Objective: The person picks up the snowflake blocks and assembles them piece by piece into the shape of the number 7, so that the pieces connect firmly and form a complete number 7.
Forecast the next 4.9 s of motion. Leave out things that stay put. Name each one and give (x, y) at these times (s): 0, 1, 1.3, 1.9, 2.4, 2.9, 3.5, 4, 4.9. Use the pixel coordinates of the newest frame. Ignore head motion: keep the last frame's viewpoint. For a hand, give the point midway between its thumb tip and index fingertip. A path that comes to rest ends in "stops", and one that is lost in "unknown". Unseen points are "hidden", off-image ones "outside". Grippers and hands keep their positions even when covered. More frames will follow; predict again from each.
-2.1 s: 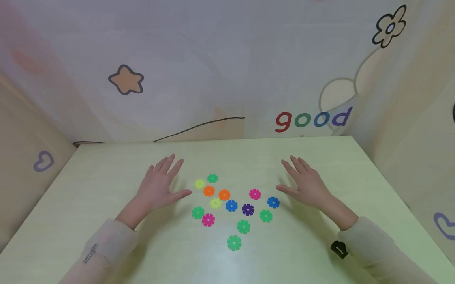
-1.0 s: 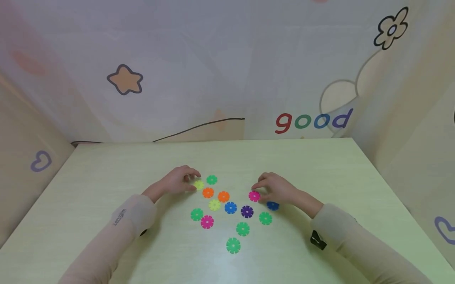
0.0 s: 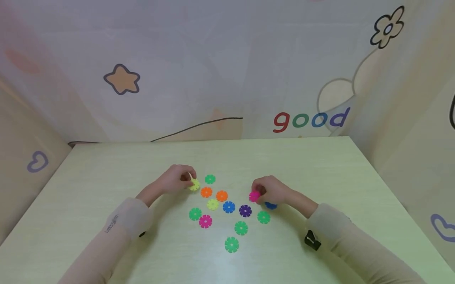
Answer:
yellow snowflake block: (194, 185) (202, 185) (205, 187) (210, 189) (214, 190) (217, 191) (219, 197) (221, 202) (223, 199)
pink snowflake block: (255, 196) (246, 193) (242, 194) (237, 194) (234, 192) (232, 192) (232, 194) stops
left hand: (199, 180) (207, 180) (209, 182) (214, 183) (218, 183) (220, 185) (223, 192) (226, 197) (227, 196)
right hand: (255, 195) (246, 193) (243, 193) (238, 194) (234, 192) (232, 192) (233, 194) (235, 199) (236, 196)

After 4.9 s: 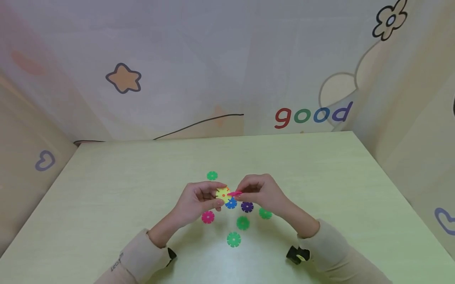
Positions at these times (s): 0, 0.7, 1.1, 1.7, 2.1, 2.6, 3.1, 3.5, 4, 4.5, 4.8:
right hand: (237, 192) (253, 192) (263, 193) (272, 191) (274, 192) (271, 195) (274, 196) (274, 195) (271, 194) (267, 194) (266, 191)

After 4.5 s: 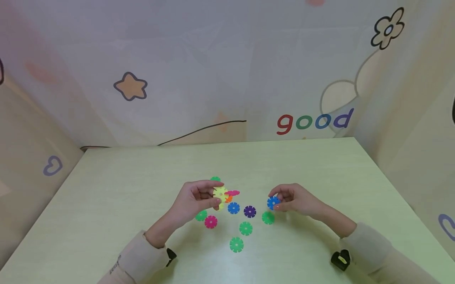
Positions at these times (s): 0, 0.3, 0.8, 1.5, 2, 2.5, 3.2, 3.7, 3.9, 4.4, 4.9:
blue snowflake block: (274, 203) (271, 199) (265, 193) (254, 189) (249, 188) (247, 191) stops
right hand: (270, 199) (269, 196) (263, 190) (253, 186) (249, 185) (245, 187) (243, 186) (243, 187) (242, 188) (240, 187) (246, 190)

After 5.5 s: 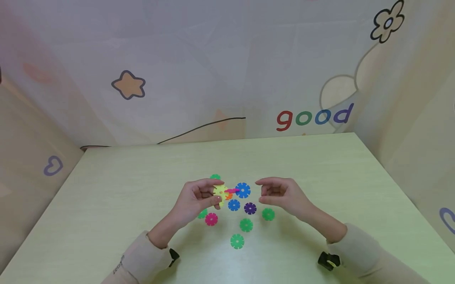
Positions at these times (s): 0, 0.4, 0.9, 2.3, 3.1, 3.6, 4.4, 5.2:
green snowflake block: (268, 214) (268, 214) (268, 214) (270, 215) (270, 211) (269, 208) (266, 197) (260, 191)
right hand: (257, 188) (265, 191) (268, 199) (269, 212) (267, 204) (265, 203) (264, 194) (258, 187)

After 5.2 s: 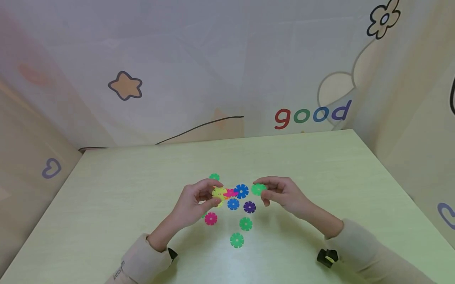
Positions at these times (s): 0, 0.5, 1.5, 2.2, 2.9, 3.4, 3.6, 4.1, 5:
yellow snowflake block: (220, 192) (220, 193) (213, 198) (213, 201) (212, 200) (214, 194) stops
green snowflake block: (259, 189) (255, 189) (248, 192) stops
right hand: (257, 185) (253, 185) (246, 188) (245, 188) (245, 187) (245, 184) stops

